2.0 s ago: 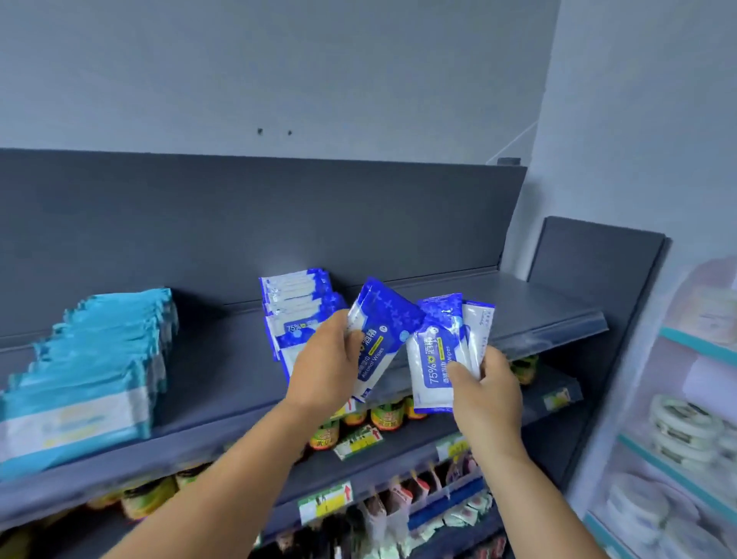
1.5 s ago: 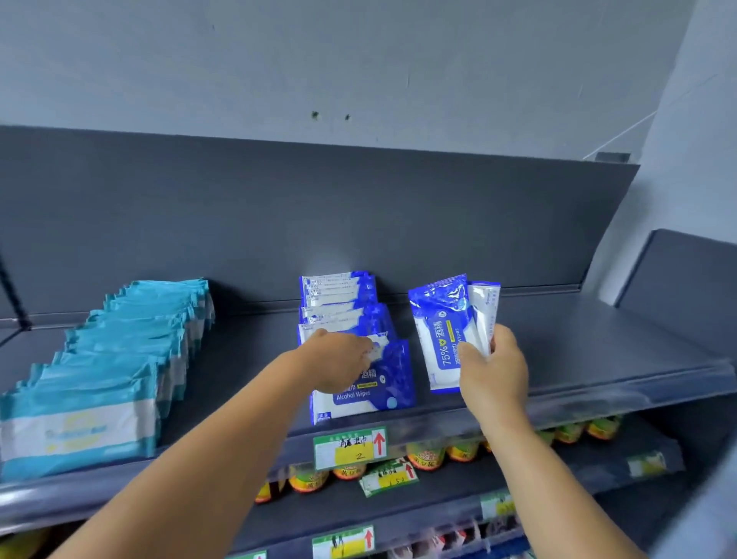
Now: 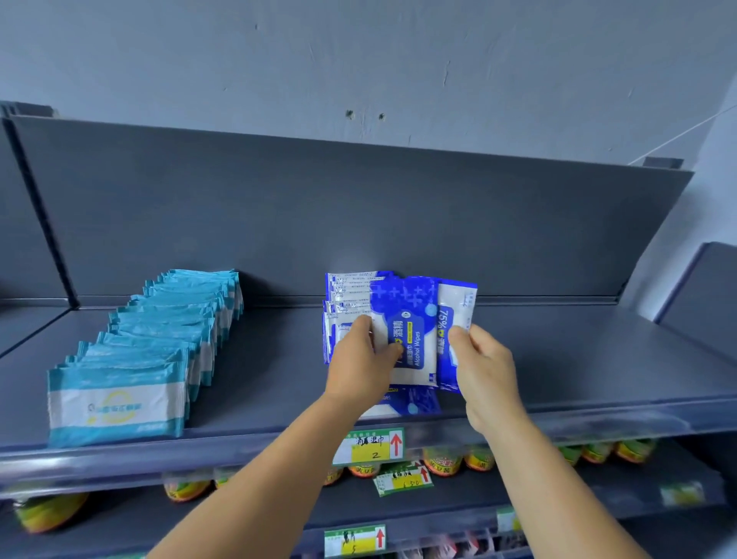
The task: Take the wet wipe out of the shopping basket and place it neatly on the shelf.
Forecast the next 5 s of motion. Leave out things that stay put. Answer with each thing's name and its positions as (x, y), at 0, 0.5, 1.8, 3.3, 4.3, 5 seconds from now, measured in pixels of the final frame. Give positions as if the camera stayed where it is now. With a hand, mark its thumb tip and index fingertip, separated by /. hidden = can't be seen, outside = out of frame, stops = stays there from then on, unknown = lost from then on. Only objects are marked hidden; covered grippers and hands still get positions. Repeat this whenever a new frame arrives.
blue alcohol wipes pack: (405, 330) (370, 346) (370, 330) (386, 373) (395, 391) (397, 394)
blue alcohol wipes pack: (456, 328) (448, 320) (386, 389) hidden hidden hidden
left hand: (393, 338)/(378, 342) (353, 342)/(348, 345) (347, 338)/(341, 329) (381, 390)/(345, 302) (391, 401)/(373, 325) (364, 305)/(357, 321)
right hand: (452, 324)/(442, 335) (455, 324)/(454, 323) (412, 378)/(422, 348) (388, 378)/(413, 319) (392, 328)/(392, 345) (398, 303)/(386, 327)

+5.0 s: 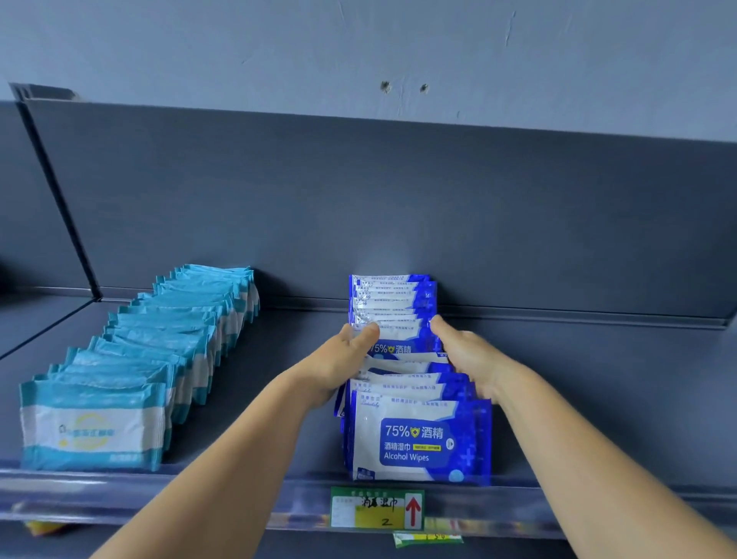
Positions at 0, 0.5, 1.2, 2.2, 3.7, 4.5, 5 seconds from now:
blue alcohol wipes pack: (419, 438) (419, 438) (410, 401) (404, 394) hidden hidden hidden
left hand: (386, 322)/(379, 336) (400, 374)/(373, 328) (397, 392)/(369, 340) (409, 424)/(402, 335) unknown
right hand: (430, 319)/(414, 346) (438, 379)/(436, 345) (416, 396)/(433, 355) (413, 380)/(424, 329) unknown

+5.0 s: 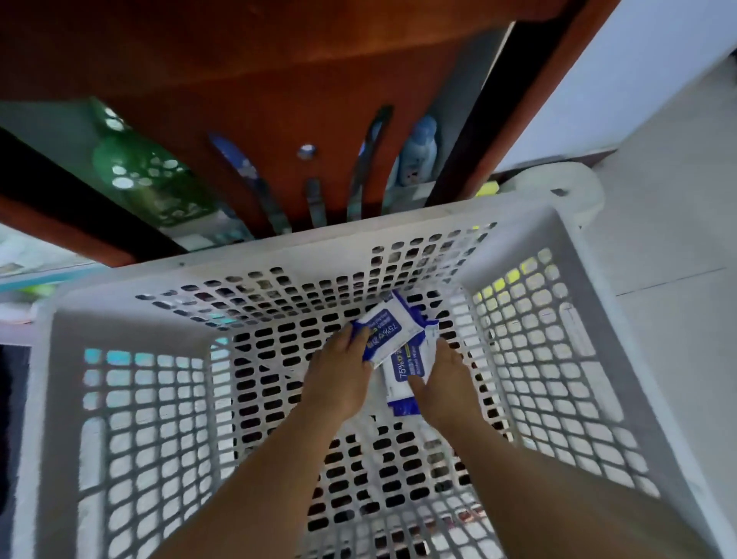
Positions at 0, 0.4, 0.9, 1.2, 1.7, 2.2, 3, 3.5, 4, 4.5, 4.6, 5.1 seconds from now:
blue alcohol wipes pack: (386, 330) (398, 336) (385, 341) (324, 388) hidden hidden hidden hidden hidden hidden hidden hidden
blue alcohol wipes packs: (408, 373) (414, 376) (422, 384) (411, 374) hidden hidden hidden hidden hidden hidden hidden hidden
left hand: (370, 354)/(362, 319) (381, 357)/(359, 323) (350, 365)/(359, 351) (239, 417)/(279, 377) unknown
right hand: (409, 374)/(435, 340) (404, 373)/(426, 358) (424, 371)/(424, 356) (421, 362)/(414, 333) unknown

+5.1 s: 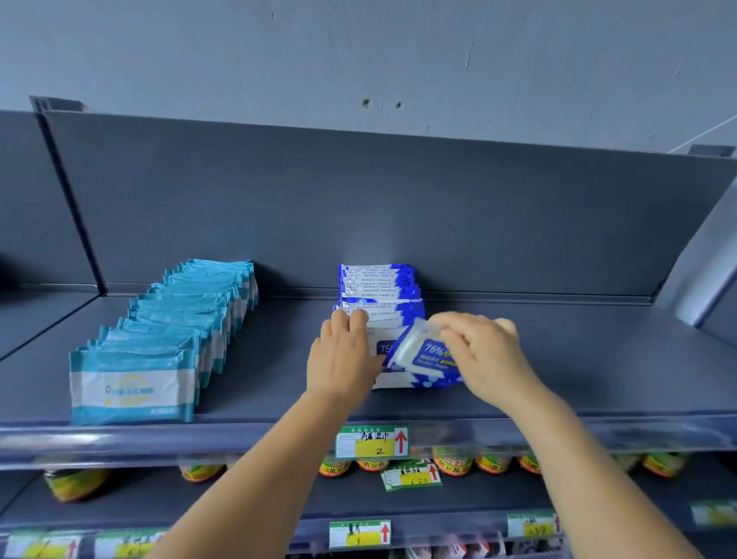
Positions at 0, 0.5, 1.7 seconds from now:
blue alcohol wipes packs: (428, 355) (395, 376) (395, 387)
left hand: (386, 347)/(364, 316) (394, 383)/(369, 322) (388, 382)/(370, 335)
right hand: (448, 322)/(427, 320) (390, 353)/(402, 312) (402, 388)/(414, 341)

